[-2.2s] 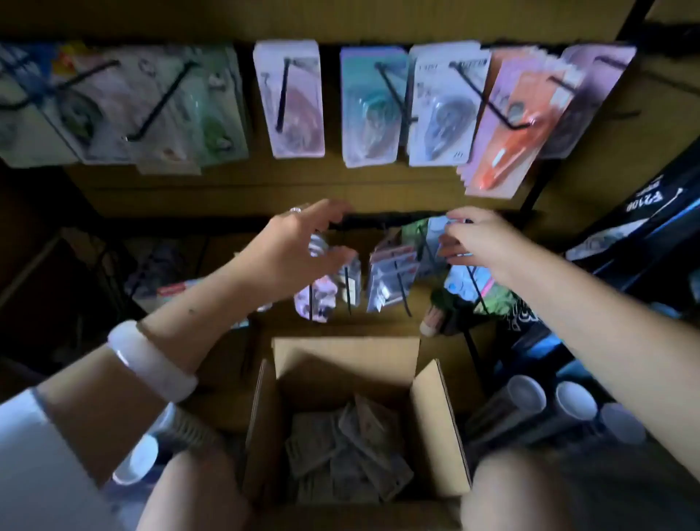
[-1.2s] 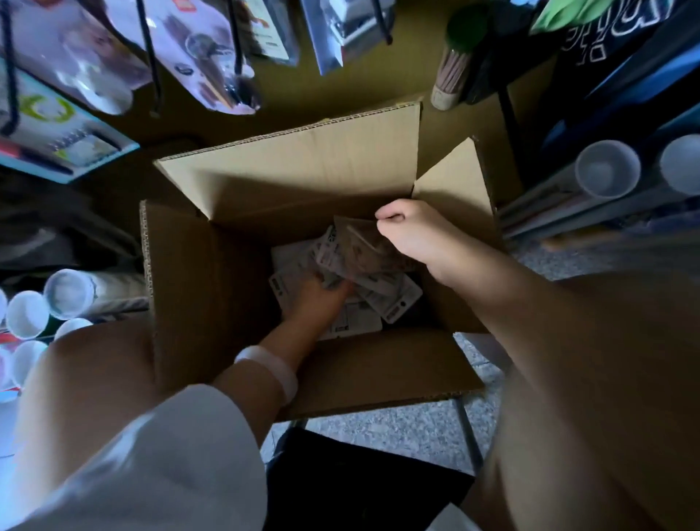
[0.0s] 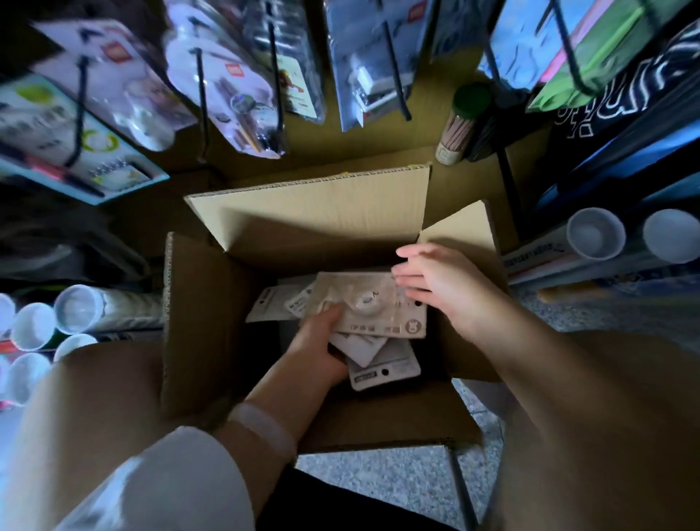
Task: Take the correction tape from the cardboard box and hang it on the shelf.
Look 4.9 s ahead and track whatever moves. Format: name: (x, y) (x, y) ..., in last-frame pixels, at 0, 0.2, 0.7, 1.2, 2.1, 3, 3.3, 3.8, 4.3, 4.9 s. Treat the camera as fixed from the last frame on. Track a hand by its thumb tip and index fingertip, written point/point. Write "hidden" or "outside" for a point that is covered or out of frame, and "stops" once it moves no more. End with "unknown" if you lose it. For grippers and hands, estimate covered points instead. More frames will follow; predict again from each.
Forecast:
cream cartoon correction tape pack marked 30: (369, 304) (349, 336) (241, 510) outside hidden hidden hidden hidden hidden hidden
white pack of yellow correction tape marked 20: (280, 303) (248, 309) (76, 338) outside hidden hidden hidden hidden hidden hidden
light blue pack of lavender correction tape: (359, 343) (345, 376) (256, 473) (217, 475) outside hidden hidden hidden hidden hidden
white pack of blue correction tape marked 12: (384, 363) (368, 407) outside outside hidden hidden hidden hidden hidden hidden
left hand: (351, 303)/(354, 302) (335, 324)/(342, 311) (249, 404)/(294, 348) (145, 412)/(224, 301) outside/(213, 464) unknown
right hand: (410, 259)/(393, 250) (429, 252)/(408, 243) (316, 363)/(349, 339) (382, 285)/(384, 301) unknown

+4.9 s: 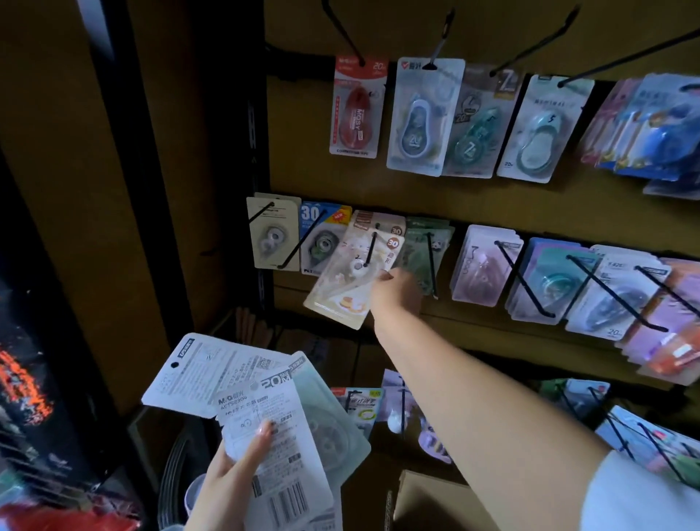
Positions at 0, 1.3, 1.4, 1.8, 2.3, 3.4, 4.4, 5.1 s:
cream cartoon correction tape pack marked 30: (355, 274) (375, 263) stops
white pack of yellow correction tape marked 20: (208, 378) (477, 376) (486, 402) (565, 457) (578, 455) outside outside outside
mint green correction tape pack: (327, 427) outside (498, 527) outside outside (663, 462) hidden (657, 477)
light blue pack of lavender correction tape: (276, 454) (409, 525) (437, 517) outside (528, 518) (596, 457) (617, 491) (590, 473)
white pack of blue correction tape marked 12: (323, 517) hidden hidden outside outside outside outside outside
left hand: (278, 422)/(279, 404) (419, 493)/(405, 438) (439, 479)/(402, 404) (529, 475)/(502, 422) (508, 444)/(487, 376) (581, 430)/(622, 436) (612, 418)/(652, 453) (590, 448)/(608, 451)
right hand: (389, 278)/(379, 278) (501, 378)/(476, 368) (522, 421)/(486, 395) (561, 472)/(545, 403) (570, 459)/(581, 430) outside outside/(686, 457) outside

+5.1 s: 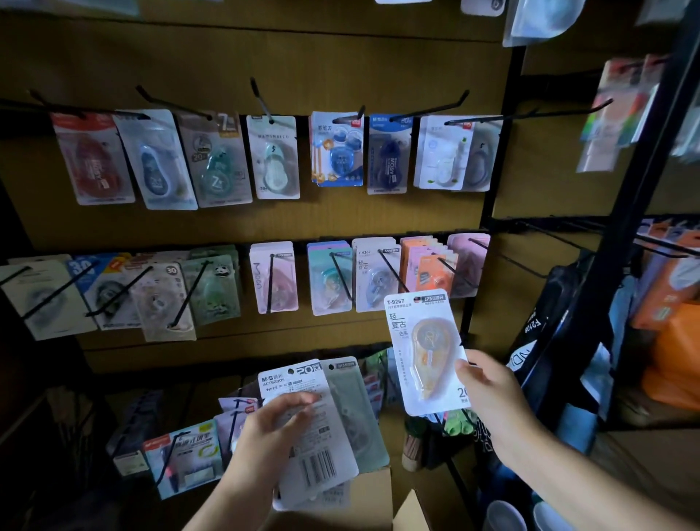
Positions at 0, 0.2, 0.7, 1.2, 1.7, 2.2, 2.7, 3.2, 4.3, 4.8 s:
white pack of yellow correction tape marked 20: (428, 353) (412, 327) (386, 282) (379, 283) stops
mint green correction tape pack: (355, 414) (359, 408) (332, 373) (320, 382) (300, 373) (283, 381) (280, 363) (277, 303) (275, 285) (275, 285)
light blue pack of lavender correction tape: (308, 431) (315, 423) (286, 393) (268, 412) (243, 450) (233, 455) (220, 450) (211, 398) (272, 368) (237, 406)
white pack of blue correction tape marked 12: (319, 495) (326, 483) (308, 446) (299, 463) (253, 511) (248, 518) (231, 514) (226, 449) (245, 421) (258, 474)
left hand: (312, 411)/(320, 408) (317, 404)/(325, 396) (283, 387)/(294, 368) (269, 404)/(264, 407) (255, 393)/(267, 406) (235, 401)/(258, 414) (214, 409)/(234, 424) (214, 367)/(230, 374) (228, 391)/(196, 353) (241, 379)/(257, 393)
right hand: (458, 359)/(444, 356) (446, 337)/(439, 348) (403, 290)/(408, 290) (336, 372)/(332, 379) (316, 365)/(310, 375) (302, 374)/(291, 383) (301, 356)/(304, 381) (292, 297)/(293, 309) (286, 358)/(286, 373) (250, 451)/(254, 429)

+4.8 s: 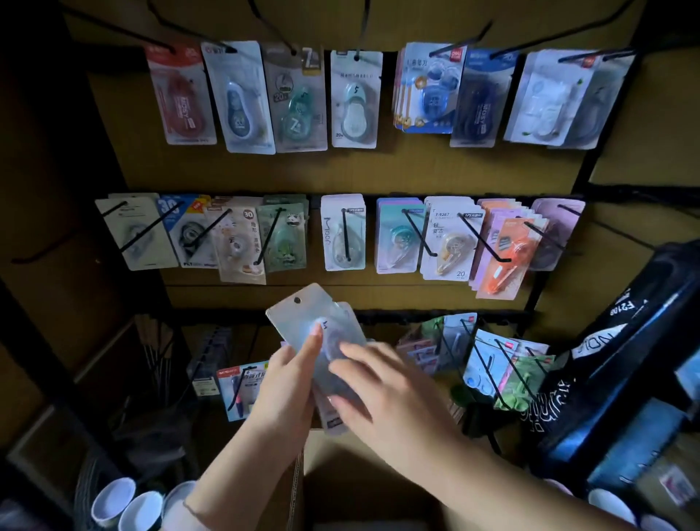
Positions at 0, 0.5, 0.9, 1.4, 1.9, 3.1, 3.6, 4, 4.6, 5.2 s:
light blue pack of lavender correction tape: (319, 345) (345, 364) (374, 362) (411, 355) (556, 294) outside outside outside (597, 106) (596, 100)
white pack of blue correction tape marked 12: (337, 411) (338, 400) (338, 391) (382, 386) (501, 333) (633, 168) (605, 151) (605, 120) (555, 120) (633, 161)
left hand: (326, 320)/(334, 337) (329, 333)/(355, 343) (346, 326)/(371, 344) (382, 324)/(421, 338) (492, 286)/(512, 289) (647, 121)/(674, 130) (629, 107)/(630, 121) (609, 89)/(643, 72) (551, 99)/(581, 82) (567, 177)/(642, 190)
right hand: (334, 388)/(336, 369) (369, 356)/(366, 337) (401, 351)/(403, 363) (441, 336)/(434, 351) (589, 290)/(583, 311) outside outside outside (636, 111)/(620, 119) (635, 141)/(622, 130)

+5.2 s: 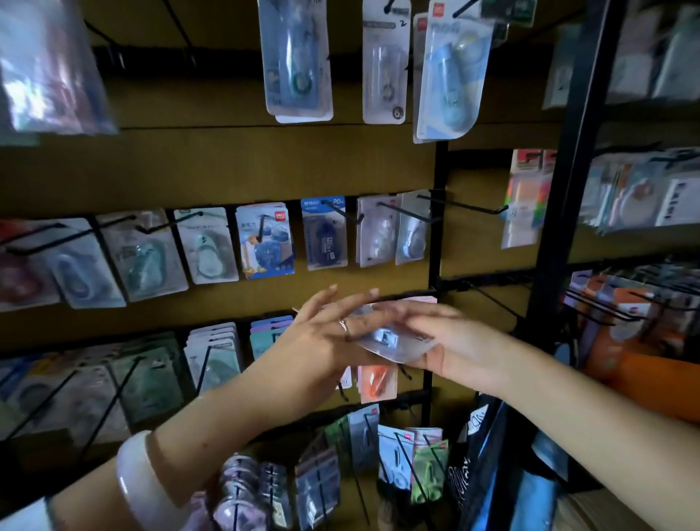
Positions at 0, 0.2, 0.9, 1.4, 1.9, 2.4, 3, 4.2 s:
white pack of blue correction tape marked 12: (389, 334) (361, 311) (239, 370) (219, 486) (329, 455) (359, 454) (329, 382) hidden
left hand: (344, 352)/(397, 362) (284, 331)/(323, 334) (160, 335)/(202, 341) (174, 430)/(186, 459) (254, 483)/(263, 458) (265, 514)/(271, 458) (259, 491)/(271, 449) outside
right hand: (392, 312)/(377, 309) (384, 324)/(373, 298) (267, 384)/(258, 360) (254, 475)/(252, 494) (355, 448)/(343, 449) (385, 440)/(387, 463) (346, 375)/(354, 390) outside

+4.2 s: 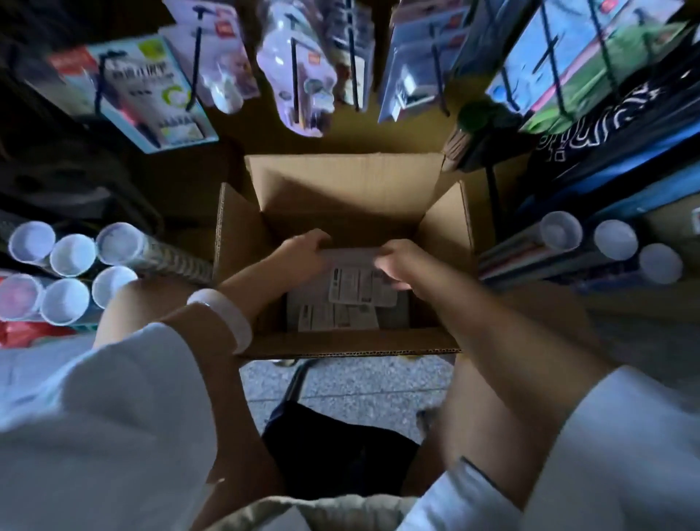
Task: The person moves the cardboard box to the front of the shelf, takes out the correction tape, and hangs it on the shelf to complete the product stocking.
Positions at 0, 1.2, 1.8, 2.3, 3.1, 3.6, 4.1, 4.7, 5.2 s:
white pack of yellow correction tape marked 12: (337, 319) (345, 305) (314, 247) (317, 286) (301, 175) hidden hidden hidden hidden
white correction tape pack with printed back: (363, 287) (358, 278) (394, 266) (374, 337) (455, 414) hidden (332, 418) hidden hidden
left hand: (333, 256)/(328, 233) (321, 310)/(319, 312) (328, 302)/(313, 242) (338, 278)/(325, 286) (190, 227)/(304, 233) (81, 110)/(236, 137) unknown
right hand: (370, 258)/(370, 258) (378, 294)/(376, 294) (404, 241)/(393, 251) (409, 186)/(380, 185) outside/(489, 41) (336, 232)/(302, 200) (356, 160)/(318, 111) unknown

